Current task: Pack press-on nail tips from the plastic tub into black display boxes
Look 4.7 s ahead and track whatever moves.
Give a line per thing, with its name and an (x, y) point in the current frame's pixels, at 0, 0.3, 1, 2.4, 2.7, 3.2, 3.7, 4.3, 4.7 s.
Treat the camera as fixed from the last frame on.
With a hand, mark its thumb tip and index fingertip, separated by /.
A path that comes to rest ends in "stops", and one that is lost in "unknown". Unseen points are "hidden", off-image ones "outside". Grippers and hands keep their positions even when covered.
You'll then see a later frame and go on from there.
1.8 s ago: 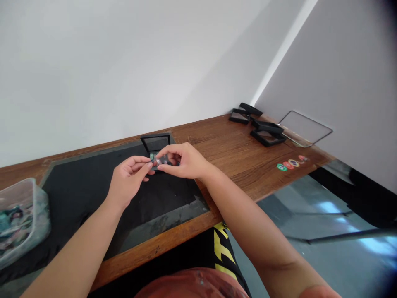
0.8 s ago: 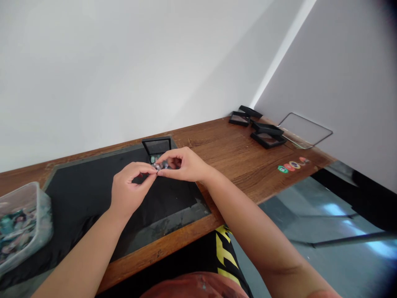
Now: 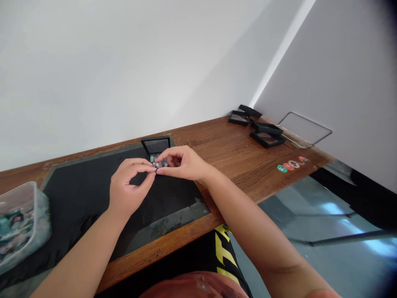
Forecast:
left hand: (153, 171)/(155, 171) (153, 171)/(155, 173) (154, 169)/(156, 163) (134, 155)/(132, 154) stops
right hand: (157, 173)/(157, 165) (156, 174)/(156, 167) (154, 174)/(157, 172) (173, 144)/(178, 142) (166, 166)/(170, 163) (165, 169)/(167, 164) (162, 167)/(162, 163) (160, 165)/(157, 162) (158, 167)/(156, 163)

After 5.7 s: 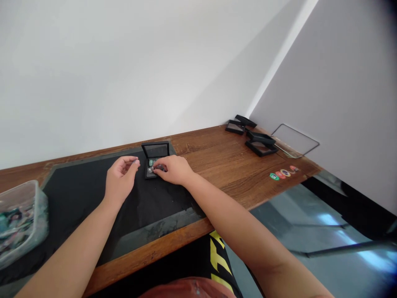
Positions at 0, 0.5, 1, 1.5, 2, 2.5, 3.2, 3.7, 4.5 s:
right hand: (155, 171)/(154, 168) (155, 170)/(154, 169) (152, 171)/(152, 171) (152, 172)/(152, 170) (145, 177)/(147, 172) (161, 152)/(161, 151) (165, 143)/(165, 150) (161, 167)/(165, 167) (163, 181)/(167, 178)

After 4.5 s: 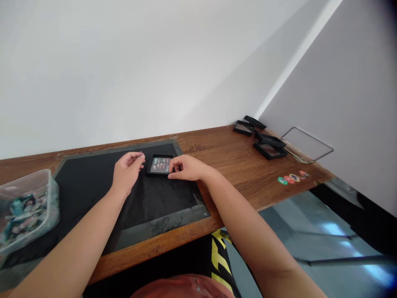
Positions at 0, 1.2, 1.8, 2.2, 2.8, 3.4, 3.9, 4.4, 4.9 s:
black display box with nail tips: (161, 166) (161, 165) (163, 159) (165, 155) (166, 149) (164, 149) (163, 149) stops
pink press-on nail tip: (143, 156) (148, 158) (146, 157) (145, 156) (160, 166) stops
left hand: (145, 156)/(143, 155) (151, 161)/(150, 160) (147, 159)/(146, 159) (147, 159)/(147, 160) (152, 163)/(149, 165) (152, 163)/(152, 161) (152, 164)/(151, 163) (154, 165)/(149, 164) (153, 164)/(147, 166)
right hand: (169, 177)/(173, 175) (169, 178)/(173, 175) (175, 167)/(175, 165) (174, 164)/(176, 163) (175, 160)/(176, 159) stops

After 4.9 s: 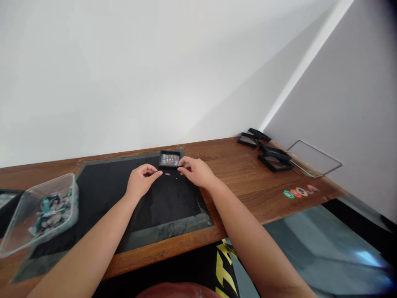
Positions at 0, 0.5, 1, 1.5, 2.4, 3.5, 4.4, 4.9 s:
black display box with nail tips: (169, 160) (169, 157) (167, 159) (167, 160) (165, 159) (144, 159) outside outside
left hand: (162, 172)/(157, 173) (164, 173)/(159, 176) (166, 174)/(159, 179) (166, 176)/(161, 179) (163, 172)/(152, 159) (153, 166)/(130, 157) outside unknown

